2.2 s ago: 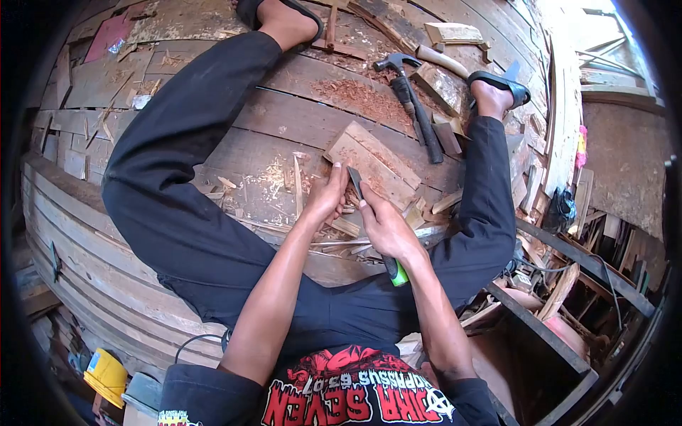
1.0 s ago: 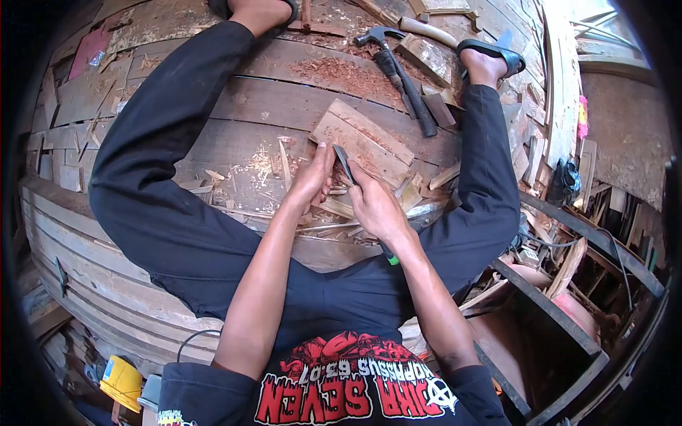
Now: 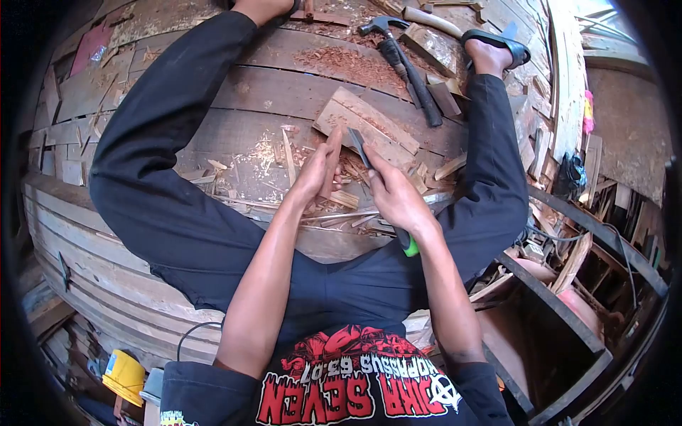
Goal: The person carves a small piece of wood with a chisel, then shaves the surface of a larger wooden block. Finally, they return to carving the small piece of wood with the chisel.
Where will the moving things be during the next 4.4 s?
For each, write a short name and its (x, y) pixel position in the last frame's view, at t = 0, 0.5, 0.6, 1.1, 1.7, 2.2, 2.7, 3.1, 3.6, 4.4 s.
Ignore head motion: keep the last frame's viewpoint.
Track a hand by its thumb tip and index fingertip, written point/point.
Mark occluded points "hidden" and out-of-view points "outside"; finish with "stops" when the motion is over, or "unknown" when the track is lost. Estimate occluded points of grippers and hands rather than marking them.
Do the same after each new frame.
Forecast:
green-handled chisel: (379, 189) (364, 188) (364, 187) (368, 188) (373, 186) (359, 189) (359, 191) (357, 189) (365, 187) (365, 177)
left hand: (327, 143)/(340, 157) (333, 145)/(339, 138) (332, 143)/(339, 138) (332, 141)/(337, 153) (322, 133)/(338, 146) (321, 133)/(332, 131) (325, 132)/(334, 126) (325, 131)/(332, 128) (327, 133)/(333, 132) (332, 134)/(336, 150)
right hand: (374, 171)/(368, 146) (360, 173)/(354, 144) (359, 174)/(355, 143) (365, 188)/(360, 178) (380, 203)/(384, 179) (363, 208)/(373, 184) (363, 206)/(372, 182) (362, 208)/(369, 188) (366, 215)/(371, 180) (367, 199)/(370, 169)

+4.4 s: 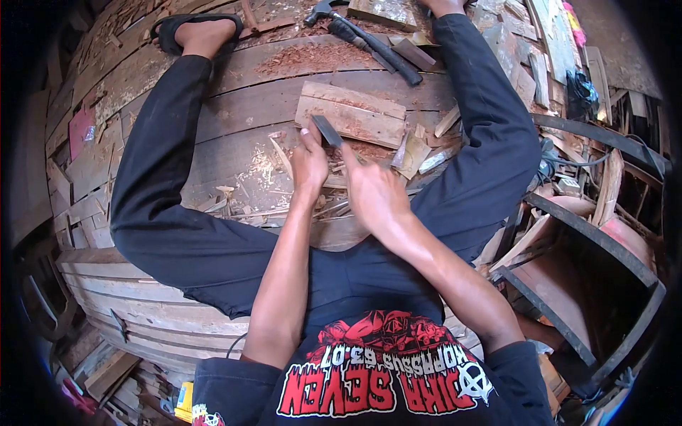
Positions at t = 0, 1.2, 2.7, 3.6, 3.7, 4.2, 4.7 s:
green-handled chisel: (347, 157) (354, 158) (351, 149) (349, 150) (349, 151) (346, 150) (383, 131)
left hand: (308, 127)/(323, 141) (312, 133)/(313, 119) (325, 133)/(319, 121) (332, 133)/(321, 126) (331, 136)/(322, 127) (336, 133)/(322, 122) (320, 134)/(316, 126)
right hand: (356, 177)/(351, 147) (362, 169)/(355, 143) (358, 156)/(351, 140) (348, 162)/(348, 147) (349, 161)/(350, 146) (352, 163)/(350, 146) (382, 143)/(388, 143)

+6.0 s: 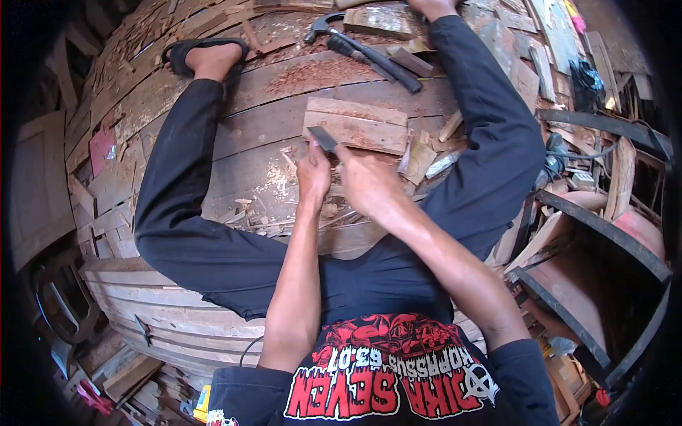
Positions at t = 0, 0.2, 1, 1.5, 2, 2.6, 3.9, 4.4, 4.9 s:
green-handled chisel: (343, 159) (343, 160) (354, 165) (341, 161) (337, 170) (327, 164) (343, 163) stops
left hand: (318, 142)/(321, 139) (318, 143)/(317, 137) (304, 141)/(323, 162) (305, 138)/(317, 145) (312, 144)/(328, 156) (312, 145)/(326, 152) (302, 145)/(307, 150) (305, 145)/(316, 163) (315, 148)/(320, 144)
right hand: (346, 171)/(348, 151) (347, 166)/(347, 148) (360, 170)/(356, 152) (344, 172)/(343, 155) (337, 167)/(335, 150) (324, 175)/(329, 158) (336, 168)/(357, 172) (334, 167)/(349, 171) (321, 170)/(336, 171)

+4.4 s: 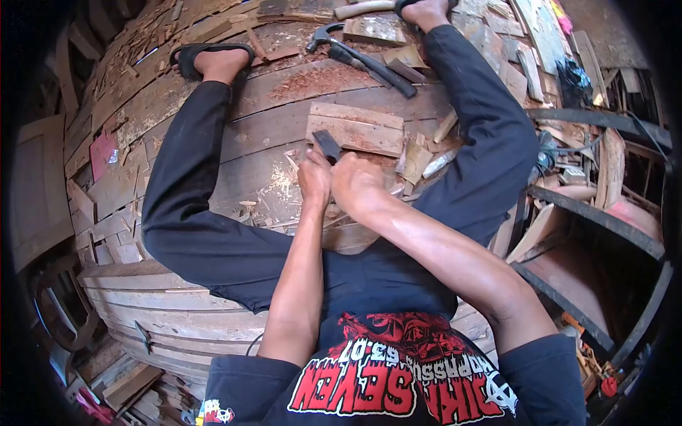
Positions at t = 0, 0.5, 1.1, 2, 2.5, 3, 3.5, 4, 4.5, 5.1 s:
green-handled chisel: (341, 165) (342, 161) (363, 149) (349, 159) (346, 159) (346, 160) (350, 156) (365, 156) (343, 160) (339, 164)
left hand: (310, 146)/(319, 164) (318, 149)/(322, 147) (319, 144)/(326, 148) (318, 143)/(326, 157) (322, 145)/(333, 166) (316, 146)/(338, 168) (327, 145)/(319, 139) (302, 144)/(323, 162) (299, 143)/(318, 165) (305, 143)/(321, 154)
right hand: (338, 166)/(352, 170) (326, 169)/(340, 171) (360, 154)/(376, 155) (343, 161)/(355, 174) (334, 161)/(348, 174) (333, 165)/(348, 175) (336, 153)/(348, 163) (360, 153)/(378, 168) (332, 158)/(355, 173) (331, 167)/(345, 177)

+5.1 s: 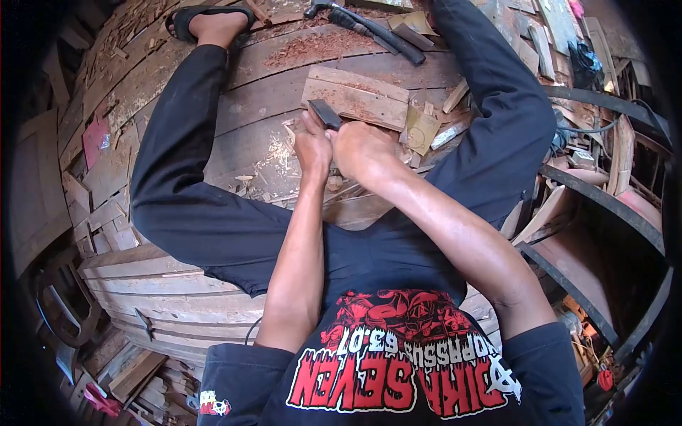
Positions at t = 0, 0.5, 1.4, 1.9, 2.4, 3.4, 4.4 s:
green-handled chisel: (342, 131) (342, 130) (342, 126) (355, 115) (368, 126) (354, 127) (348, 123)
small reddish wood piece: (317, 120) (316, 121) (314, 116) (322, 121) (318, 112) (320, 116) (333, 128)
left hand: (305, 110)/(322, 122) (311, 113)/(330, 131) (310, 107)/(320, 122) (307, 112)/(320, 123) (319, 106)/(330, 127) (315, 105)/(321, 125) (335, 121)/(326, 134)
right hand: (333, 135)/(349, 146) (332, 139)/(347, 143) (332, 131)/(346, 135) (333, 105)/(358, 115) (360, 123)/(374, 134) (342, 125)/(365, 135) (337, 124)/(358, 128)

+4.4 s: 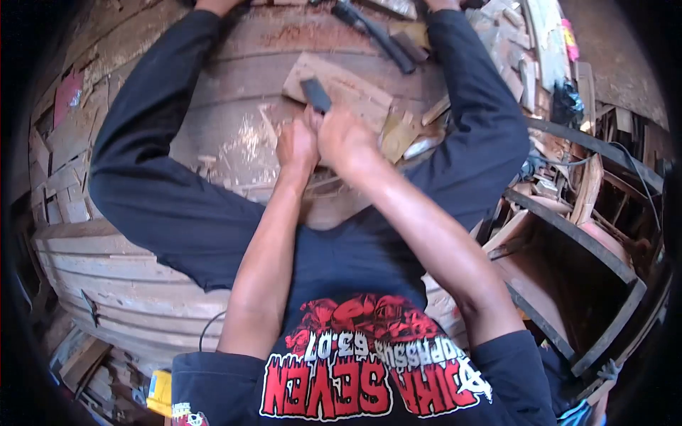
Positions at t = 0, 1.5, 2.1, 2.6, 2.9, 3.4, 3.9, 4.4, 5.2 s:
green-handled chisel: (329, 117) (335, 138) (329, 130) (348, 111) (372, 116) (352, 115) (351, 120) (350, 120) (334, 83)
small reddish wood piece: (311, 120) (303, 113) (294, 105) (308, 107) (301, 100) (294, 93) (298, 125) (304, 131) (271, 140)
large flat wooden block: (339, 93) (339, 93) (330, 92) (320, 88) (322, 94) stops
left hand: (315, 113)/(302, 126) (309, 108)/(308, 88) (300, 101)/(297, 85) (315, 113)/(312, 95) (309, 104)/(299, 116) (304, 92)/(285, 71) (272, 70)/(292, 89) (282, 72)/(294, 81) (271, 101)/(285, 98)
right hand: (318, 116)/(338, 125) (331, 135)/(349, 143) (316, 115)/(330, 146) (336, 92)/(343, 123) (361, 109)/(370, 113) (347, 124)/(356, 110) (347, 141)/(357, 122) (347, 142)/(359, 123) (318, 117)/(351, 82)

